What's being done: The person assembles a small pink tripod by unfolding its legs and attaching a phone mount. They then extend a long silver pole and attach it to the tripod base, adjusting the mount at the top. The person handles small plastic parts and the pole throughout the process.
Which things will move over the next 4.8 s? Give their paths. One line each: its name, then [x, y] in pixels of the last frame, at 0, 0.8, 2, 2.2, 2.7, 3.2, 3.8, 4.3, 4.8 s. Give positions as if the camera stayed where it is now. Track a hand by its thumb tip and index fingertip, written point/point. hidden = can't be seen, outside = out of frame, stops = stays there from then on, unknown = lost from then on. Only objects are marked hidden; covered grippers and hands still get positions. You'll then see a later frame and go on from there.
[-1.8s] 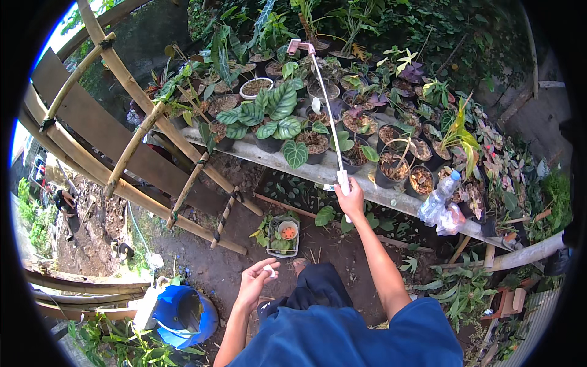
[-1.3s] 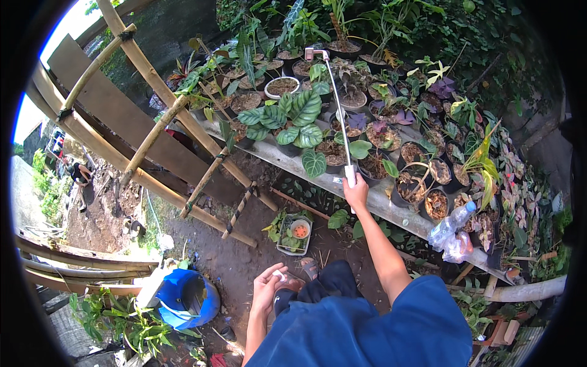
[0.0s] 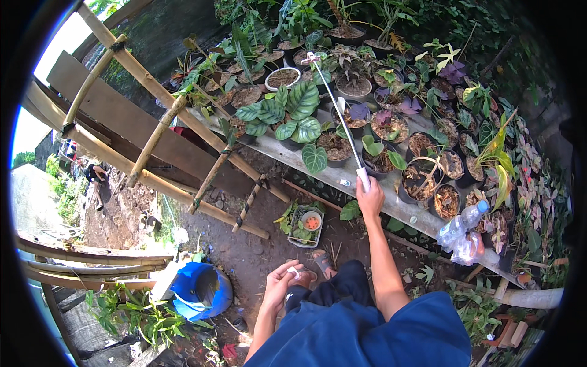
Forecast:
selfie stick with pale pink handle: [345, 127] [347, 133] [349, 144] stops
small pink plastic remote cover: [293, 272] [305, 260] [311, 246] [308, 246] [309, 247] [279, 258] [263, 273] [283, 254] [285, 257]
left hand: [296, 274]/[297, 261] [306, 260]/[309, 249] [312, 253]/[312, 227] [310, 253]/[310, 227] [312, 257]/[311, 233] [281, 262]/[277, 248] [256, 278]/[252, 259] [282, 262]/[279, 246] [287, 261]/[290, 247]
right hand: [359, 179]/[367, 178] [358, 191]/[370, 181] [322, 256]/[317, 243] [321, 254]/[315, 243] [320, 251]/[318, 247] [289, 254]/[286, 249] [277, 272]/[272, 262] [290, 252]/[301, 229] [290, 254]/[297, 229]

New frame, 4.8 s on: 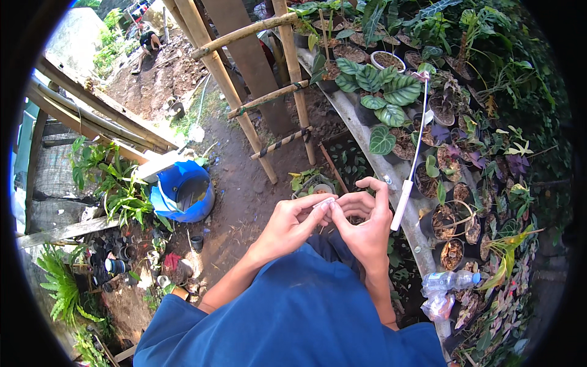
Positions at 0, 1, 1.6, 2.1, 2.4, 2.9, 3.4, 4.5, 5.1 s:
small pink plastic remote cover: [326, 203] [331, 214] [324, 214] [324, 216] [326, 219] [324, 216] [322, 216] [314, 225] [318, 221]
left hand: [326, 208]/[332, 197] [330, 219]/[332, 211] [321, 218]/[326, 217] [323, 220]/[328, 220] [326, 223]/[326, 223] [325, 220]/[324, 221] [323, 220]/[321, 222] [319, 229]/[315, 223] [316, 227]/[315, 226]
right hand: [335, 203]/[357, 184] [338, 215]/[364, 197] [331, 218]/[342, 202] [332, 220]/[333, 213] [333, 220]/[334, 212] [330, 218]/[331, 210] [327, 219]/[329, 211] [325, 228]/[327, 218] [323, 224]/[330, 208]

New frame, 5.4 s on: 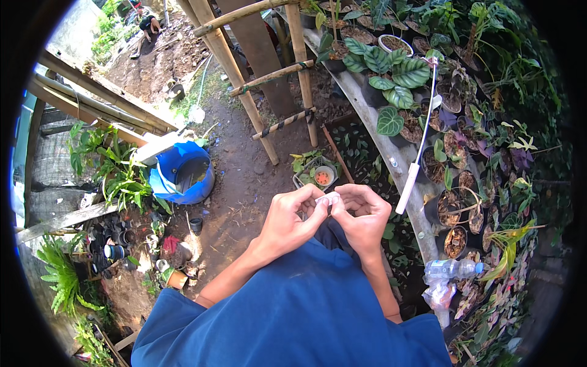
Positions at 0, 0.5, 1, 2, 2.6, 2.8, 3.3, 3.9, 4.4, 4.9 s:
small pink plastic remote cover: [328, 198] [331, 191] [342, 193] [362, 192] [359, 191] [361, 191] [365, 193] [359, 194] [356, 194] [375, 205]
left hand: [325, 203]/[325, 203] [329, 193]/[326, 201] [343, 195]/[342, 201] [360, 198]/[360, 193] [352, 199]/[355, 190] [356, 197]/[358, 188] [363, 194]/[359, 188] [356, 203]/[358, 185] [354, 204]/[358, 186] [367, 205]/[374, 191]
right hand: [332, 199]/[337, 188] [340, 196]/[340, 181] [350, 200]/[351, 185] [366, 193]/[363, 187] [361, 191]/[360, 186] [361, 191]/[362, 187] [370, 195]/[370, 188] [366, 197]/[369, 183] [367, 198]/[363, 192] [380, 212]/[378, 210]

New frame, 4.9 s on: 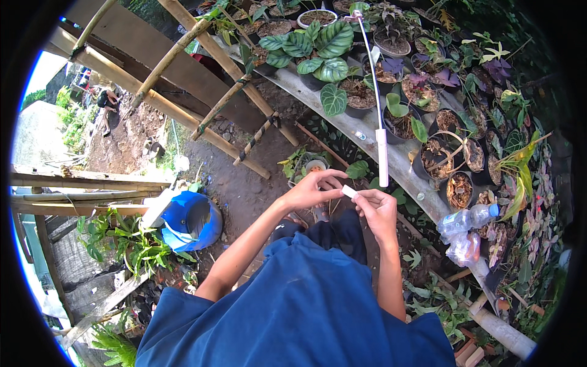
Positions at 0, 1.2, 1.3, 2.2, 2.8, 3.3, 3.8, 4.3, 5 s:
small pink plastic remote cover: [349, 192] [380, 219] [380, 220] [377, 214] [381, 171] [251, 173] [208, 197] [199, 219] [205, 194]
small remote body with green circuit board: [360, 136] [364, 138] [364, 139] [367, 142] [356, 172] [218, 215] [173, 235] [164, 256] [177, 261]
left hand: [342, 194]/[346, 177] [356, 138]/[358, 132] [355, 139]/[358, 133] [363, 146]/[362, 138] [343, 176]/[346, 167] [264, 210]/[250, 205] [233, 223]/[216, 217] [216, 235]/[200, 235] [241, 253]/[210, 233]
right hand: [357, 197]/[355, 195] [385, 225]/[384, 224] [385, 226]/[384, 224] [382, 218]/[381, 217] [384, 179]/[383, 177] [257, 177]/[260, 169] [214, 202]/[217, 192] [204, 221]/[205, 213] [207, 204]/[211, 196]

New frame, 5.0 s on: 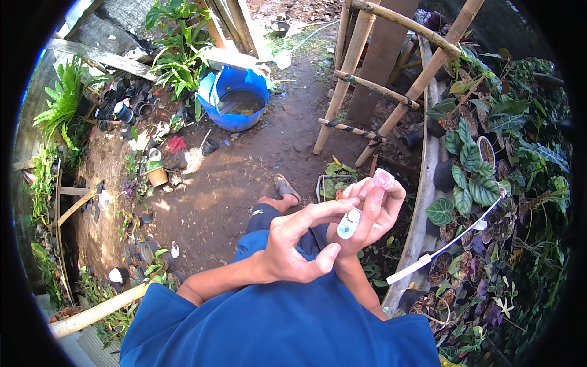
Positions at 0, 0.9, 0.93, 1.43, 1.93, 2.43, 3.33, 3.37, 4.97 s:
small pink plastic remote cover: [383, 179] [400, 286] [398, 287] [390, 285] [408, 285] hidden hidden hidden hidden
small remote body with green circuit board: [349, 223] [391, 238] [393, 237] [409, 232] [414, 240] [409, 267] [388, 193] [383, 187] [278, 8]
left hand: [339, 244]/[344, 202] [377, 258]/[393, 216] [378, 255]/[394, 217] [401, 227]/[408, 220] [408, 218]/[412, 233] [402, 260]/[411, 261] [380, 206]/[394, 189] [374, 199]/[387, 181] [276, 13]/[275, 4]
right hand: [376, 188]/[381, 184] [401, 291]/[400, 290] [399, 291]/[398, 291] [392, 289]/[391, 291] [412, 291]/[410, 290] [403, 279]/[421, 276] [386, 203]/[396, 187] [382, 194]/[389, 180] [276, 8]/[278, 9]

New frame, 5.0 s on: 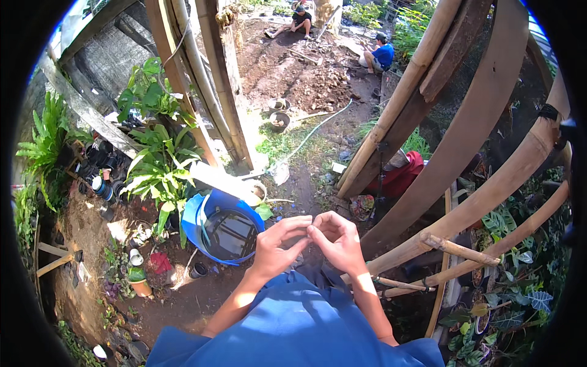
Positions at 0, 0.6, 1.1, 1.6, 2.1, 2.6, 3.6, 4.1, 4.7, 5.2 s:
small remote body with green circuit board: [310, 230] [345, 134] [341, 100] [357, 88] [358, 88] [361, 86] [360, 91] [356, 93] [351, 89] [352, 90]
left hand: [307, 241]/[306, 222] [341, 138]/[339, 127] [338, 103]/[336, 95] [356, 89]/[356, 81] [358, 88]/[357, 82] [364, 83]/[361, 77] [361, 90]/[359, 85] [356, 91]/[353, 85] [352, 87]/[351, 85] [352, 88]/[352, 85]
right hand: [307, 230]/[309, 227] [349, 137]/[352, 134] [344, 102]/[346, 99] [357, 92]/[358, 90] [358, 92]/[358, 92] [361, 94]/[360, 93] [361, 96]/[361, 95] [355, 97]/[354, 97] stops

